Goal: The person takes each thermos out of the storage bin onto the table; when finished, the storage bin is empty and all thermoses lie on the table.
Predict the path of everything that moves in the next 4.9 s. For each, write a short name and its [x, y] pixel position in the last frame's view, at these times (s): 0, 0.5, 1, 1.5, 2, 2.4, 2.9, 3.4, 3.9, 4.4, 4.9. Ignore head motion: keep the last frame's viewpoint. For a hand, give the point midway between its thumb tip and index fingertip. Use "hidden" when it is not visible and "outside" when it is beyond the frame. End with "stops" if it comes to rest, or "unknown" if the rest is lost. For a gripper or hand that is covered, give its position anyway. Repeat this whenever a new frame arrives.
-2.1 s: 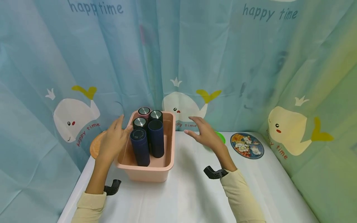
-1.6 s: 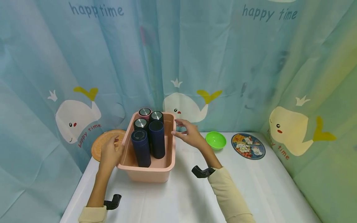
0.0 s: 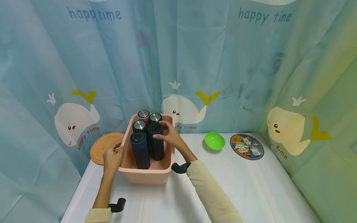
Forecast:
navy blue thermos with plain top: [156, 141] [156, 141] [156, 142] [157, 142] [156, 142] [156, 141] [158, 130] [169, 116] [184, 117] [190, 128] [191, 140]
right hand: [164, 129] [163, 130] [161, 132] [162, 132] [163, 132] [163, 129] [166, 116] [179, 101] [194, 101] [200, 114] [200, 127]

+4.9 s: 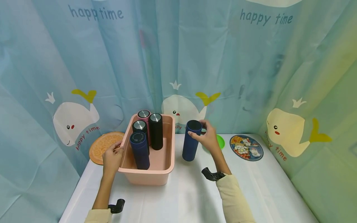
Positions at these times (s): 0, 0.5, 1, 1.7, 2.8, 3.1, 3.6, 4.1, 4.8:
right hand: [200, 127] [200, 132] [200, 133] [201, 134] [199, 131] [198, 129] [197, 121] [185, 120] [166, 132]

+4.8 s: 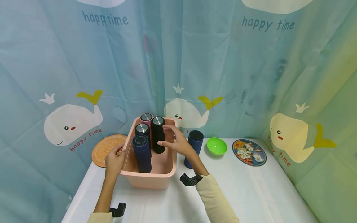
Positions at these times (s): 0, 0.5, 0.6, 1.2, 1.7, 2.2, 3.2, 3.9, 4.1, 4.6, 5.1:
navy blue thermos with ringed top: [142, 154] [142, 154] [142, 154] [142, 154] [142, 154] [143, 154] [143, 155] [145, 154] [146, 154] [149, 151] [154, 141]
right hand: [168, 135] [160, 140] [158, 141] [150, 143] [148, 142] [148, 143] [148, 145] [150, 143] [150, 143] [153, 137] [156, 126]

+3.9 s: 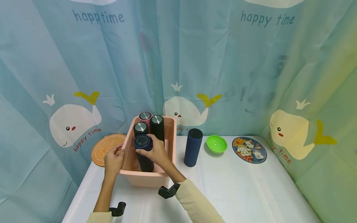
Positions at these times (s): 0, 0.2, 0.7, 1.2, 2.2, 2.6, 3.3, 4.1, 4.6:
navy blue thermos with ringed top: [144, 153] [146, 153] [148, 149] [153, 140] [177, 129] [188, 136] [204, 148] [209, 150] [208, 149]
right hand: [149, 143] [149, 142] [151, 136] [154, 126] [183, 111] [193, 119] [213, 132] [219, 137] [217, 137]

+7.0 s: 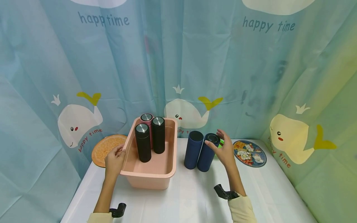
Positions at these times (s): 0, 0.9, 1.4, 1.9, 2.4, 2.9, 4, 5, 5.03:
right hand: [219, 135] [200, 119] [178, 121] [164, 128] [156, 133] [153, 135] [150, 135] stops

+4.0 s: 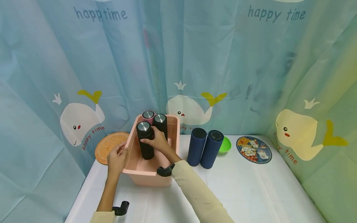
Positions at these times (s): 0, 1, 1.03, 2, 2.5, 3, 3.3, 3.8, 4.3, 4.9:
black thermos with silver top: [146, 141] [146, 141] [146, 141] [145, 139] [150, 134] [158, 124] [165, 122] [181, 124] [192, 133] [196, 145]
right hand: [152, 133] [152, 134] [152, 135] [151, 131] [156, 125] [164, 114] [172, 110] [189, 113] [200, 123] [205, 137]

